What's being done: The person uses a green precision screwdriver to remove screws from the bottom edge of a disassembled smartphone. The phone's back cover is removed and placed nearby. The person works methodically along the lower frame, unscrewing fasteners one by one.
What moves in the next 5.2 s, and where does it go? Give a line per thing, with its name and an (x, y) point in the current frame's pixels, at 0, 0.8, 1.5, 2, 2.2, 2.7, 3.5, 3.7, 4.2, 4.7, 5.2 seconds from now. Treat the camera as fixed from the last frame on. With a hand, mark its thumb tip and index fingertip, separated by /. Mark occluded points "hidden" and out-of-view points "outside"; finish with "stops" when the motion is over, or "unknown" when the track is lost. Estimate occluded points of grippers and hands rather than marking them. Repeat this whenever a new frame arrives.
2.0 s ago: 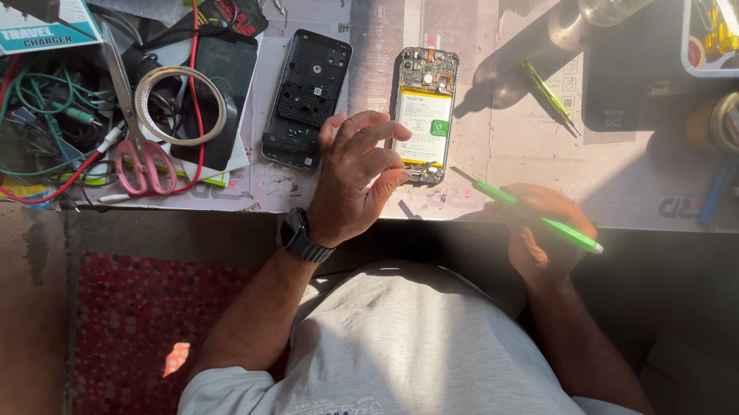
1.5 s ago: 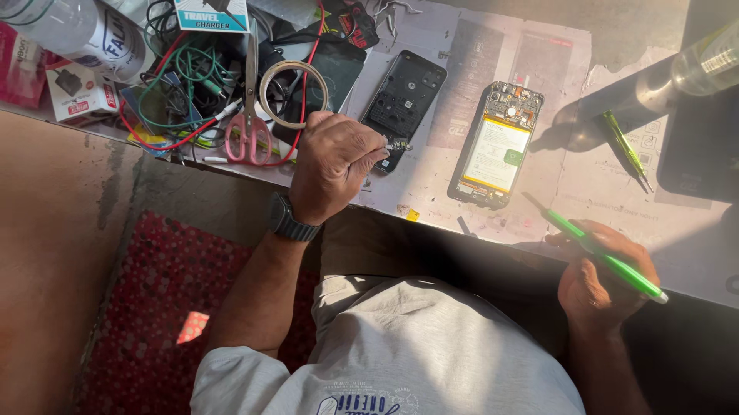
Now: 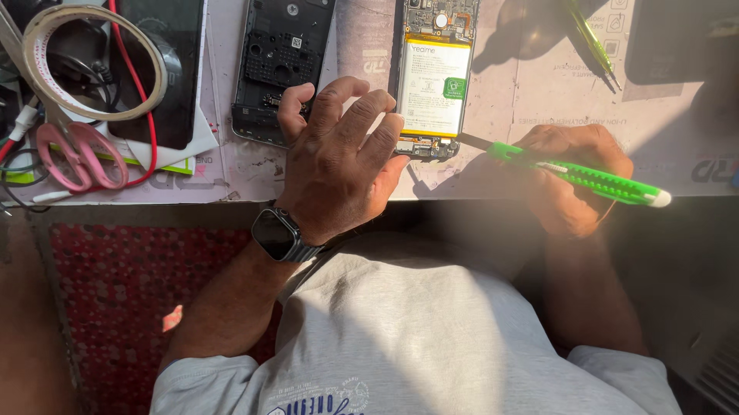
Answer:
green-handled precision tool: (572, 173) (573, 161) (556, 74) (546, 49) (537, 56) (630, 58) (592, 64) (586, 70) (570, 70) (592, 69) (587, 69)
opened smartphone with exposed battery: (434, 74) (427, 66) (469, 88) (465, 92) (457, 97) (453, 100) (448, 103) (448, 103) (447, 107) stops
left hand: (408, 166)/(401, 125) (401, 155)/(395, 125) (368, 131)/(362, 107) (451, 170)/(439, 111) (446, 185)/(434, 119) (438, 197)/(429, 118) (433, 193)/(427, 114) (433, 194)/(429, 110) (435, 197)/(428, 115) stops
right hand: (541, 169)/(549, 149) (536, 159)/(542, 148) (515, 112)/(524, 44) (498, 105)/(507, 9) (491, 106)/(501, 20) (583, 63)/(584, 18) (563, 69)/(565, 60) (548, 76)/(555, 60) (542, 81)/(543, 62) (565, 77)/(562, 62) (560, 77)/(556, 63)

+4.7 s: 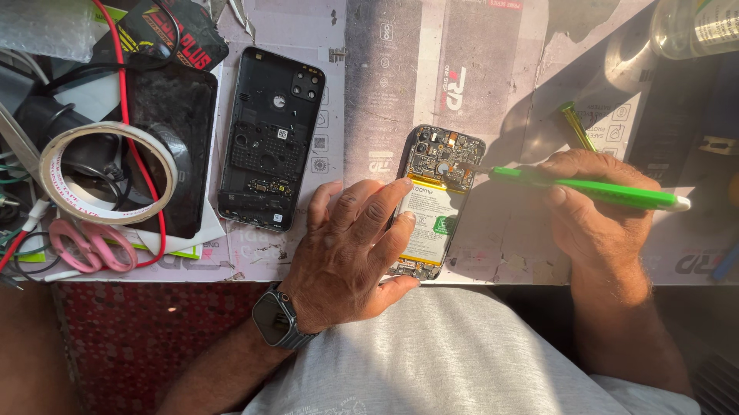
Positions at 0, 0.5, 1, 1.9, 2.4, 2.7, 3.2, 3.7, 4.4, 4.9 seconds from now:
green-handled precision tool: (583, 188) (578, 186) (581, 183) (574, 297) (568, 276) (540, 240) (568, 231) (579, 160) (575, 145) (610, 179)
right hand: (555, 189)/(554, 171) (550, 189)/(548, 170) (554, 188)/(551, 172) (534, 279)/(549, 260) (551, 265)/(537, 243) (518, 233)/(518, 203) (530, 208)/(531, 185) (517, 149)/(517, 131) (534, 152)/(533, 139) (560, 169)/(572, 165)

